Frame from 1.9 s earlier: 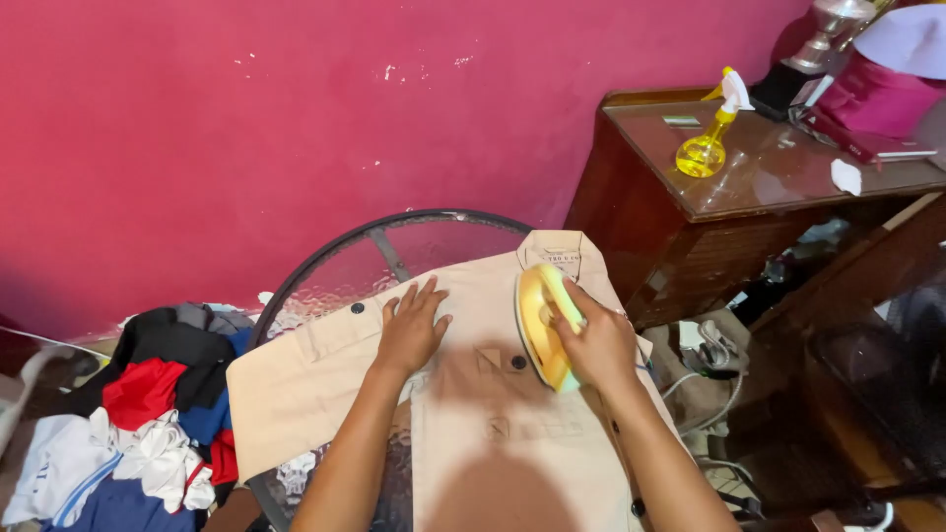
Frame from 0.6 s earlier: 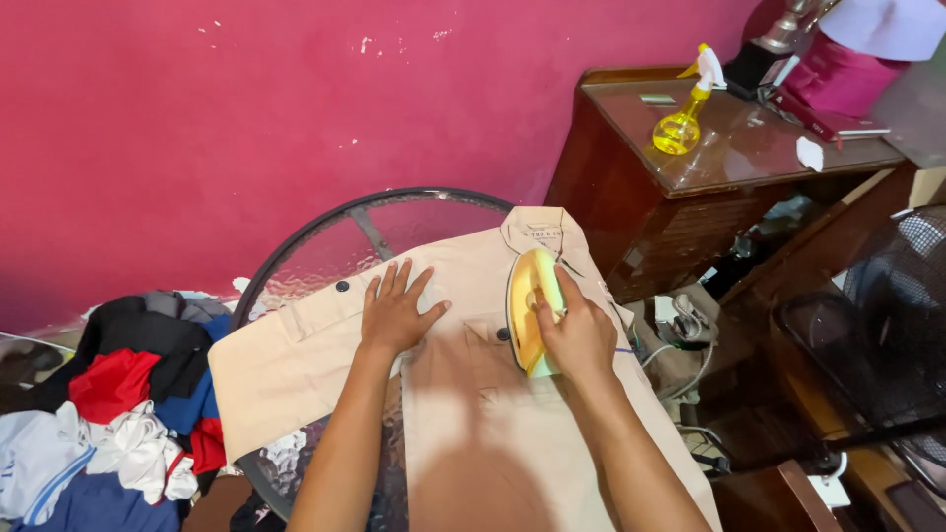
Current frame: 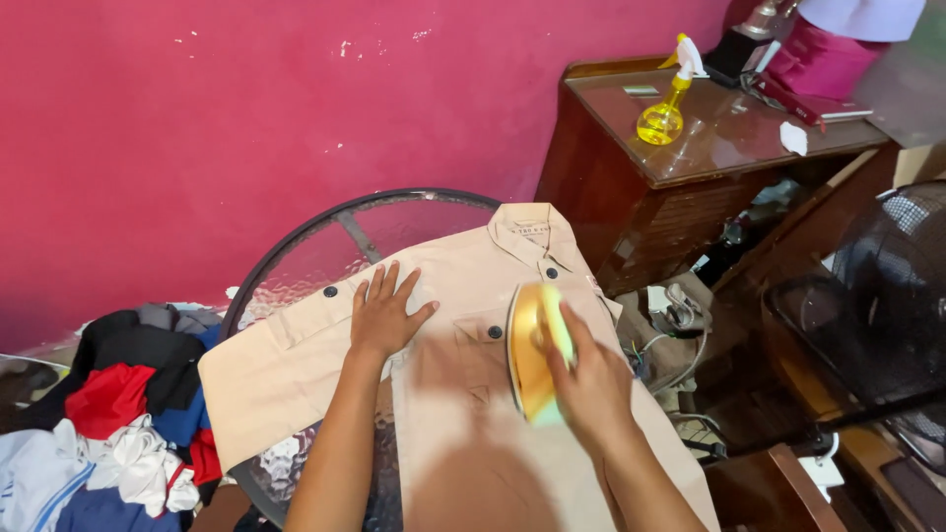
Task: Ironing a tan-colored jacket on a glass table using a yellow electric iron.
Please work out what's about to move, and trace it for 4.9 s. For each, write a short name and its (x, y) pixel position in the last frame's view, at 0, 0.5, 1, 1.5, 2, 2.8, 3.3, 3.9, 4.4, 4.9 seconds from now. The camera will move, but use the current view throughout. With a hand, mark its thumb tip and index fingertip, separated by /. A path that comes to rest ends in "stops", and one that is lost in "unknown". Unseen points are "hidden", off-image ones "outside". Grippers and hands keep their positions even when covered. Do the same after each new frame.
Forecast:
yellow electric iron: (538, 352) (547, 387) (535, 344) (529, 313) (506, 320) (499, 342) (497, 373) (485, 364) (482, 368) (477, 366)
left hand: (435, 303)/(418, 271) (438, 307)/(420, 275) (471, 336)/(476, 319) (463, 342)/(458, 345) (459, 350)/(437, 290) (454, 353)/(431, 290) (409, 331)/(411, 277) (414, 298)/(404, 278) (409, 295)/(405, 278) (402, 291)/(399, 276)
right hand: (552, 341)/(563, 304) (563, 404)/(567, 340) (541, 358)/(552, 297) (534, 330)/(551, 277) (515, 345)/(541, 287) (516, 371)/(528, 315) (527, 402)/(528, 344) (515, 387)/(514, 333) (515, 390)/(513, 340) (509, 382)/(509, 335)

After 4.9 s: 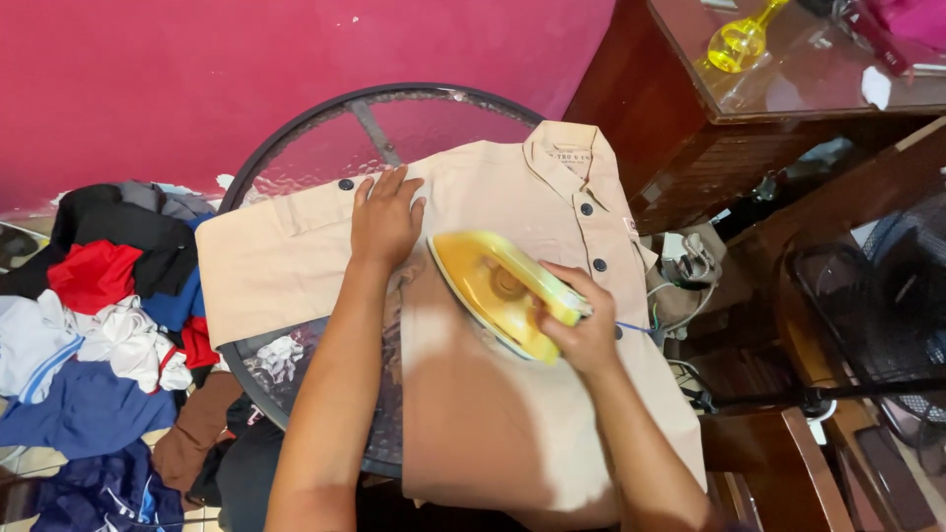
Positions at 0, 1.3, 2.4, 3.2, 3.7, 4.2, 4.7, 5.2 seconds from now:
yellow electric iron: (504, 291) (514, 303) (513, 306) (525, 312) (510, 330) (489, 393) (500, 398) (470, 370)
left hand: (423, 200)/(420, 183) (412, 193)/(408, 176) (408, 191)/(403, 174) (416, 211)/(405, 186) (420, 210)/(402, 183) (414, 199)/(395, 173) (403, 193)/(388, 167) (421, 223)/(387, 175)
right hand: (537, 311)/(545, 262) (545, 315)/(549, 266) (540, 327)/(548, 280) (561, 326)/(559, 281) (544, 346)/(543, 306) (532, 396)/(509, 359) (552, 389)/(524, 359) (503, 384)/(506, 339)

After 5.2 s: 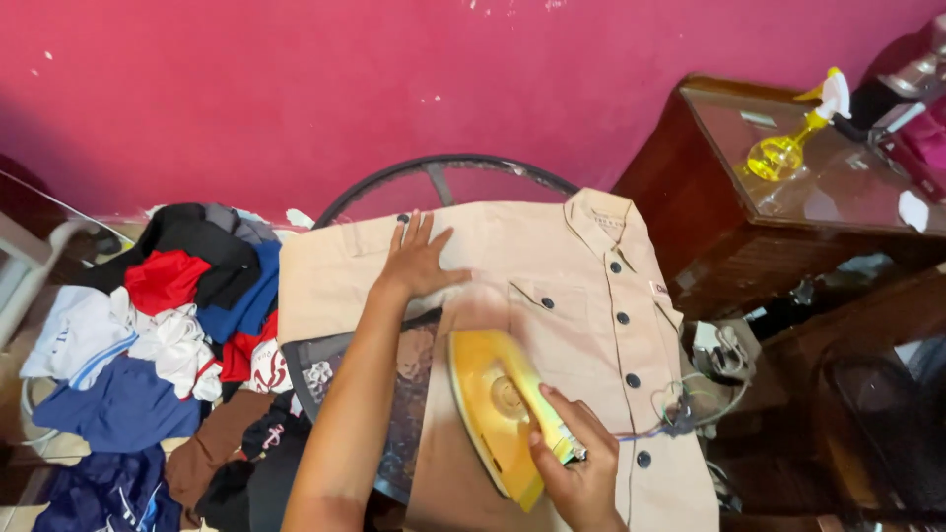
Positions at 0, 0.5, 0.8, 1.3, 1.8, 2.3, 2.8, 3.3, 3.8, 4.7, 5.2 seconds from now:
yellow electric iron: (507, 411) (507, 392) (474, 375) (478, 395) (485, 369) (492, 367) (482, 411) (494, 389) (495, 372) (490, 354) (492, 366)
left hand: (473, 274)/(450, 229) (469, 275)/(449, 224) (461, 258)/(443, 223) (472, 263)/(434, 218) (463, 255)/(441, 217) (460, 253)/(440, 218) (464, 299)/(446, 229) (462, 281)/(447, 234) (457, 273)/(450, 238) stops
right hand: (536, 430)/(544, 388) (533, 413)/(547, 371) (459, 414)/(479, 350) (488, 435)/(487, 382) (499, 396)/(510, 346) (505, 396)/(519, 349) (494, 446)/(506, 391) (515, 409)/(524, 374) (512, 387)/(523, 353) (507, 372)/(516, 337) (514, 384)/(516, 344)

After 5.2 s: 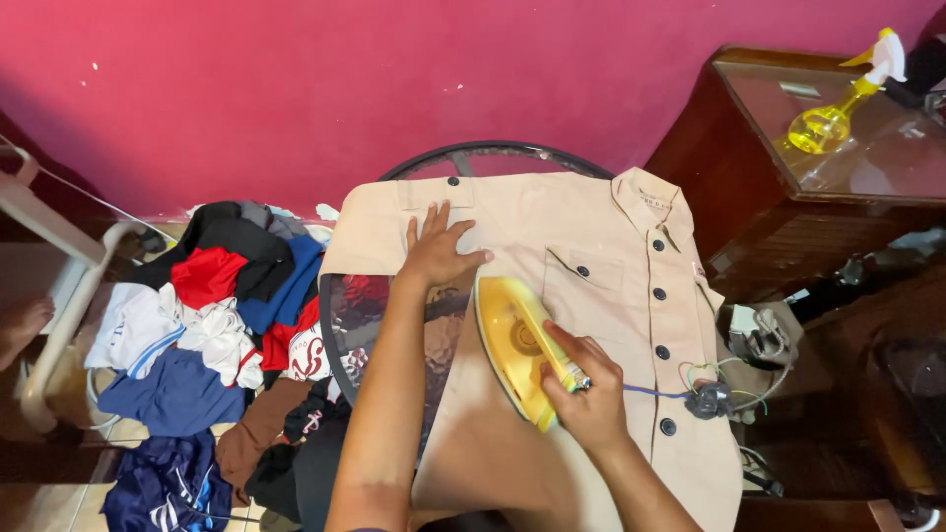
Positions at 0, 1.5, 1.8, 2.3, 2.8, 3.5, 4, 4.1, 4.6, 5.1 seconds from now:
yellow electric iron: (523, 347) (524, 339) (529, 360) (532, 367) (532, 371) (538, 421) (536, 420) (540, 390) (516, 359) (516, 335)
right hand: (547, 366)/(547, 325) (542, 357)/(539, 307) (565, 367)/(559, 323) (562, 367)/(567, 323) (562, 367)/(564, 330) (585, 414)/(576, 379) (586, 413)/(580, 386) (589, 389)/(589, 363) (527, 384)/(545, 348) (522, 364)/(542, 323)

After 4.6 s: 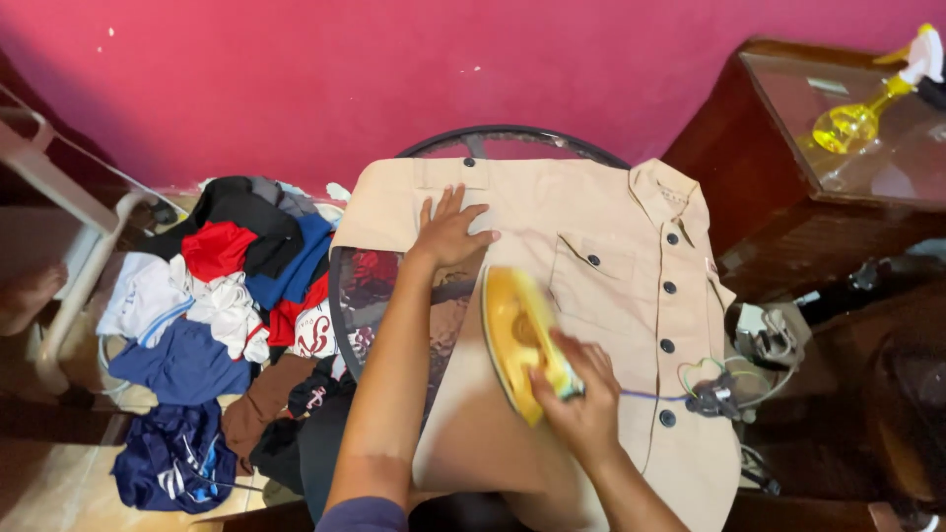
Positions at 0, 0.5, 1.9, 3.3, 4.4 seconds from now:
yellow electric iron: (523, 341) (524, 318) (532, 282) (519, 296) (540, 304)
tan buttoned jacket: (557, 296) (557, 296) (557, 296) (557, 296) (541, 282)
left hand: (499, 234)/(488, 208) (494, 232)/(486, 208) (480, 291)/(470, 208) (488, 232)/(479, 207) (503, 230)/(497, 196)
right hand: (533, 367)/(552, 332) (529, 347)/(551, 307) (493, 318)/(519, 267) (480, 327)/(501, 286) (557, 366)/(537, 341)

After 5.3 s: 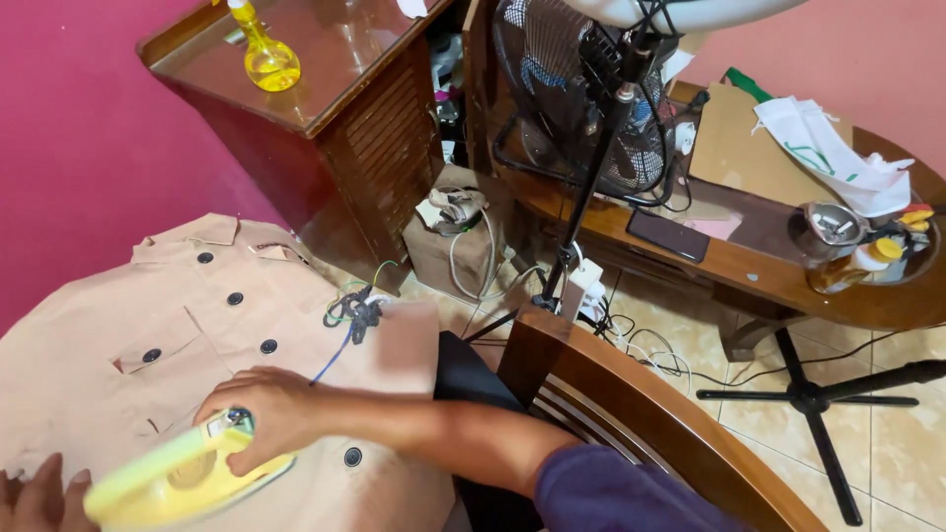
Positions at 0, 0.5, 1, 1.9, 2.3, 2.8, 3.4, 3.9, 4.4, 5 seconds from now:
yellow electric iron: (189, 473) outside outside outside outside outside outside outside (142, 456) outside
tan buttoned jacket: (185, 387) (136, 472) stops
left hand: (88, 478)/(61, 457) outside/(9, 513) (50, 527)/outside outside outside outside/(16, 522) outside/(14, 517) (90, 529)/(17, 519) (41, 516)/outside (78, 513)/(1, 525)
right hand: (234, 465)/(201, 430) (236, 491)/(196, 478) (230, 490)/(191, 472) outside outside outside outside outside (161, 423)/(119, 412) (177, 504)/(116, 527)

